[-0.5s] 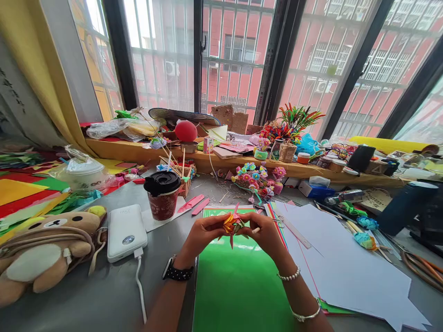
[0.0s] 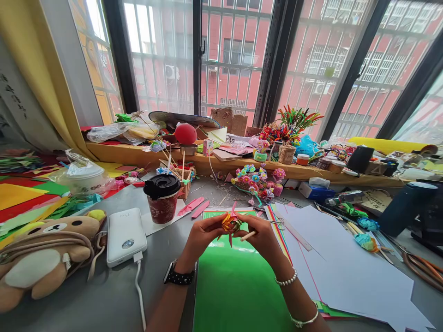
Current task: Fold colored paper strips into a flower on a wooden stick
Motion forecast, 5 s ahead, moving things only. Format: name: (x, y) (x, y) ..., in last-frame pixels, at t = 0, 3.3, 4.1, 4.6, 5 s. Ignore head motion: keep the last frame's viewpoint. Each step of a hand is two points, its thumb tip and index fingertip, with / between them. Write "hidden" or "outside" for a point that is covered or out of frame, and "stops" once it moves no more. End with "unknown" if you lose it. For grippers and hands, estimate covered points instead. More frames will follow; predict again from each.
multicolored folded paper flower: (232, 224) (251, 202) (247, 209) (258, 201) (259, 201)
thin wooden stick: (255, 232) (277, 215) (271, 217) (278, 218) (279, 218)
left hand: (228, 231)/(229, 214) (208, 238)/(188, 211) (227, 204)/(221, 197) unknown
right hand: (234, 233)/(233, 215) (257, 212)/(252, 208) (255, 211)/(250, 213) (264, 207)/(258, 205) (266, 206)/(261, 206)

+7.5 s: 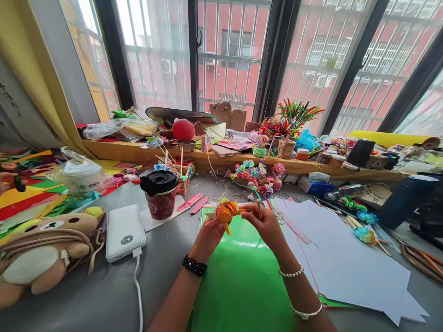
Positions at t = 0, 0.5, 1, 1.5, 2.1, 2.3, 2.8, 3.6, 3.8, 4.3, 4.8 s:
multicolored folded paper flower: (226, 212) (235, 201) (234, 205) (234, 209) (233, 216) (233, 214) (232, 218) (240, 220) (238, 220) (237, 232) (236, 245)
thin wooden stick: (260, 214) (265, 213) (264, 214) (264, 213) (264, 215) (265, 215) (266, 215) (255, 215) (250, 215) (247, 220) (243, 219)
left hand: (224, 210)/(226, 205) (215, 204)/(216, 197) (219, 206)/(220, 208) (219, 206)/(220, 211) (217, 205)/(217, 217) (217, 206)/(217, 216) (216, 206)/(217, 216) (238, 220)/(239, 214) (236, 219)/(238, 215) (238, 223)/(238, 220) (237, 232)/(235, 229)
right hand: (242, 213)/(240, 211) (248, 208)/(248, 212) (247, 209)/(248, 211) (247, 209)/(247, 211) (247, 212)/(250, 218) (247, 213)/(250, 218) (247, 215)/(251, 220) (246, 209)/(250, 220) (243, 214)/(241, 209) (239, 220)/(240, 221) (234, 227)/(240, 230)

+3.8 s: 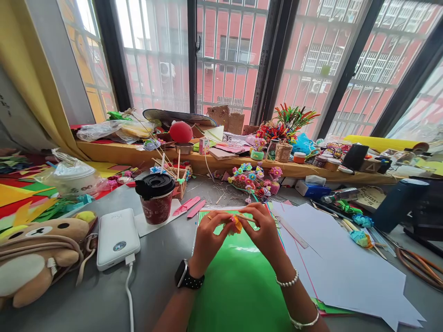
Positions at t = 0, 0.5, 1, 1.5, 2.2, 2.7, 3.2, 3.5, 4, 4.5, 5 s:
multicolored folded paper flower: (235, 224) (235, 237) (233, 250) (231, 245) (231, 237) (236, 251) (237, 250) (237, 251) (236, 248) (236, 248) (236, 245)
thin wooden stick: (248, 219) (245, 225) (241, 223) (244, 224) (241, 233) (247, 224) (243, 223) (243, 223) stops
left hand: (233, 224)/(236, 219) (235, 228)/(235, 224) (235, 237)/(232, 234) (234, 234)/(231, 231) (231, 229)/(232, 230) (236, 236)/(233, 236) (236, 236)/(234, 235) (236, 236)/(233, 235) (236, 234)/(231, 233) (236, 234)/(230, 234) (233, 230)/(232, 231)
right hand: (241, 218)/(238, 213) (236, 224)/(237, 225) (231, 232)/(238, 235) (233, 231)/(235, 234) (239, 233)/(235, 232) (236, 234)/(238, 235) (235, 233)/(239, 236) (235, 233)/(238, 235) stops

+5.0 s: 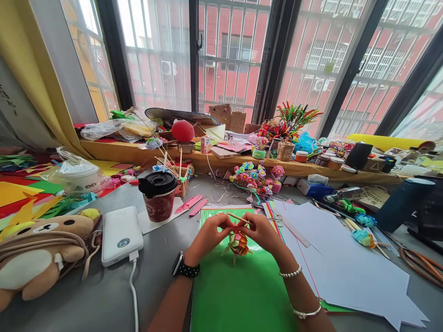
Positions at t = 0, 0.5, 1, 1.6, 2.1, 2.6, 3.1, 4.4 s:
multicolored folded paper flower: (238, 243) (237, 240) (236, 243) (235, 236) (239, 223) stops
thin wooden stick: (242, 219) (241, 220) (241, 222) (244, 224) (251, 213) (246, 217) (244, 216) (247, 220)
left hand: (235, 228)/(234, 230) (236, 228)/(235, 225) (236, 231)/(234, 228) (231, 224)/(231, 228) (236, 220)/(233, 206) (242, 229)/(240, 219) (241, 227)/(240, 218) (233, 218)/(234, 209)
right hand: (239, 229)/(239, 231) (239, 226)/(238, 230) (239, 229)/(240, 233) (239, 226)/(239, 229) (245, 215)/(244, 216) (243, 219)/(237, 215) (243, 220)/(238, 216) (246, 218)/(241, 216)

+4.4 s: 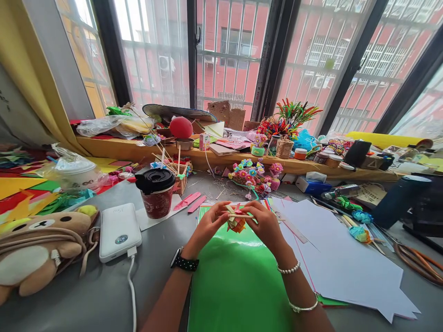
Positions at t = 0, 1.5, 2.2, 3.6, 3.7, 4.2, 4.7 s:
multicolored folded paper flower: (236, 221) (233, 218) (234, 219) (226, 231) (226, 231) (224, 229) (221, 228)
thin wooden stick: (245, 217) (246, 214) (246, 214) (239, 228) (238, 230) (238, 233) (237, 237)
left hand: (231, 215)/(232, 206) (234, 216)/(232, 209) (236, 219)/(235, 212) (228, 216)/(229, 221) (228, 217)/(228, 220) (228, 213)/(227, 215) (226, 213)/(226, 218)
right hand: (244, 215)/(239, 213) (242, 214)/(239, 203) (242, 214)/(235, 211) (235, 223)/(228, 224) (233, 224)/(228, 225) (232, 223)/(229, 225) (229, 225)/(227, 228)

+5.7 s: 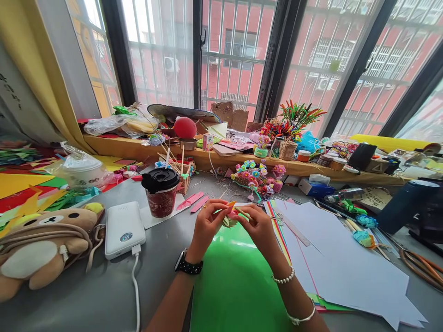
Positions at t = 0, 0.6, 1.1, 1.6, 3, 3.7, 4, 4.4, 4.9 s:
multicolored folded paper flower: (231, 214) (231, 209) (234, 209) (235, 207) (228, 207) (226, 205) (230, 205) (232, 207) (234, 208)
thin wooden stick: (244, 214) (246, 211) (253, 212) (254, 211) (245, 215) (243, 225) (248, 222) (251, 215) (255, 210)
left hand: (229, 211)/(230, 209) (229, 212)/(230, 210) (230, 209)/(227, 198) (238, 218)/(237, 203) (227, 207)/(228, 200) (224, 207)/(223, 200) (224, 206)/(228, 205) (227, 207)/(229, 208) (230, 211)/(230, 208)

